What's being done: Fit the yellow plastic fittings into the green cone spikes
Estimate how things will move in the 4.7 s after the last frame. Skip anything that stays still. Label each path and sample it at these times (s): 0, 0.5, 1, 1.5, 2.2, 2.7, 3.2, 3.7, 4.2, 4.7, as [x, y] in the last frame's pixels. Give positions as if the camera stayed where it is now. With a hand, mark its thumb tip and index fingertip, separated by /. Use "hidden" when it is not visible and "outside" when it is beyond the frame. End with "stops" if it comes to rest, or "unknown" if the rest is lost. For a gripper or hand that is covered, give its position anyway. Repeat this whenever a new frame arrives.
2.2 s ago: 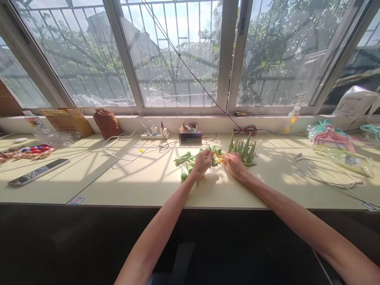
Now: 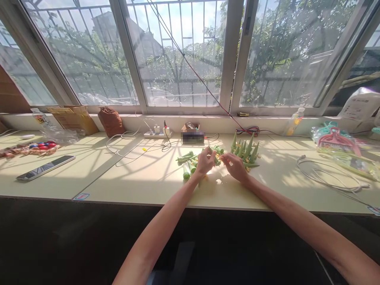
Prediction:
green cone spike: [210, 151] [213, 154] [214, 155] [216, 155] [220, 155] stops
left hand: [218, 151]/[213, 156] [220, 156]/[217, 160] [219, 156]/[218, 160] [219, 156]/[219, 158] [224, 164]/[222, 154] stops
right hand: [222, 158]/[220, 161] [221, 159]/[225, 167] [221, 161]/[227, 167] [220, 163]/[226, 169] [222, 157]/[225, 164] [221, 159]/[223, 165] [221, 160]/[224, 166] [222, 159]/[225, 166] [221, 158]/[223, 161] [221, 158]/[222, 160]

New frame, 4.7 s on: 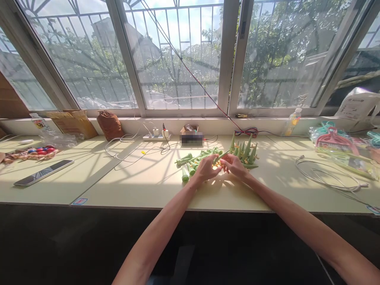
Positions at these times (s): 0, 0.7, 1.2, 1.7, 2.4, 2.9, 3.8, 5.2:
right hand: [220, 160]/[221, 162] [222, 162]/[221, 161] [220, 161]/[222, 161] [219, 162]/[222, 169] [219, 164]/[223, 170] [219, 161]/[220, 162] [220, 162]/[220, 163] [220, 161]/[224, 168]

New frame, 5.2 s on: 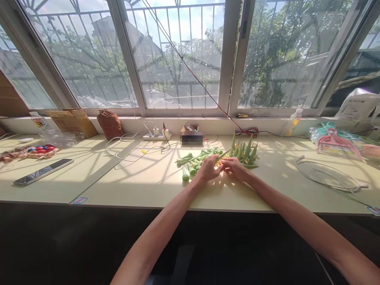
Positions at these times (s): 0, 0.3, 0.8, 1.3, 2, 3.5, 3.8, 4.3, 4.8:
left hand: [222, 166]/[221, 158] [222, 166]/[221, 160] [221, 168]/[222, 165] [223, 165]/[222, 159] [221, 167]/[222, 166] [221, 166]/[223, 162] [221, 166]/[222, 163] [223, 165]/[222, 161] [221, 166]/[221, 164]

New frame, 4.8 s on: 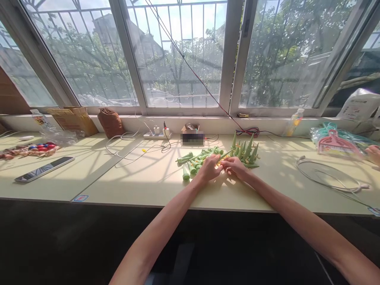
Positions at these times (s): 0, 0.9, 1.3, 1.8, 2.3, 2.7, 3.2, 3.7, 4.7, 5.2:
green cone spike: [224, 157] [224, 157] [224, 156] [224, 157] [225, 158] [220, 154] [221, 155] [218, 151] [213, 149] [214, 156]
left hand: [222, 165]/[221, 164] [221, 165]/[221, 165] [223, 165]/[222, 160] [222, 166]/[221, 166] [221, 167]/[222, 165] [221, 162]/[222, 161] [219, 161]/[222, 163] [219, 157]/[219, 148] [216, 157]/[219, 151] [217, 163]/[219, 160]
right hand: [220, 162]/[222, 168] [221, 161]/[223, 169] [221, 161]/[223, 166] [220, 164]/[224, 171] [220, 164]/[224, 172] [220, 161]/[222, 169] [220, 162]/[219, 166] [222, 160]/[221, 160] [222, 165]/[216, 168] [224, 165]/[220, 167]

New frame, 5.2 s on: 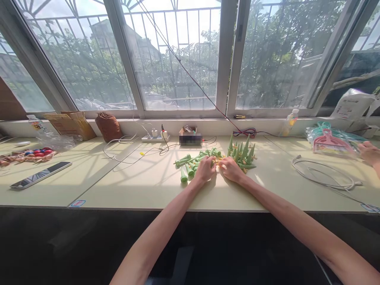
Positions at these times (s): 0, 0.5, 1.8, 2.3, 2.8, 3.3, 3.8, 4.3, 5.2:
left hand: [215, 164]/[217, 161] [215, 166]/[218, 160] [218, 160]/[219, 161] [217, 160]/[218, 163] [217, 159]/[217, 164] [217, 159]/[216, 164] [209, 155]/[213, 153] [214, 158]/[213, 155] [213, 158]/[213, 159]
right hand: [222, 166]/[218, 169] [223, 165]/[221, 168] [221, 158]/[219, 158] [221, 158]/[220, 160] [220, 159]/[219, 160] [221, 157]/[221, 160] stops

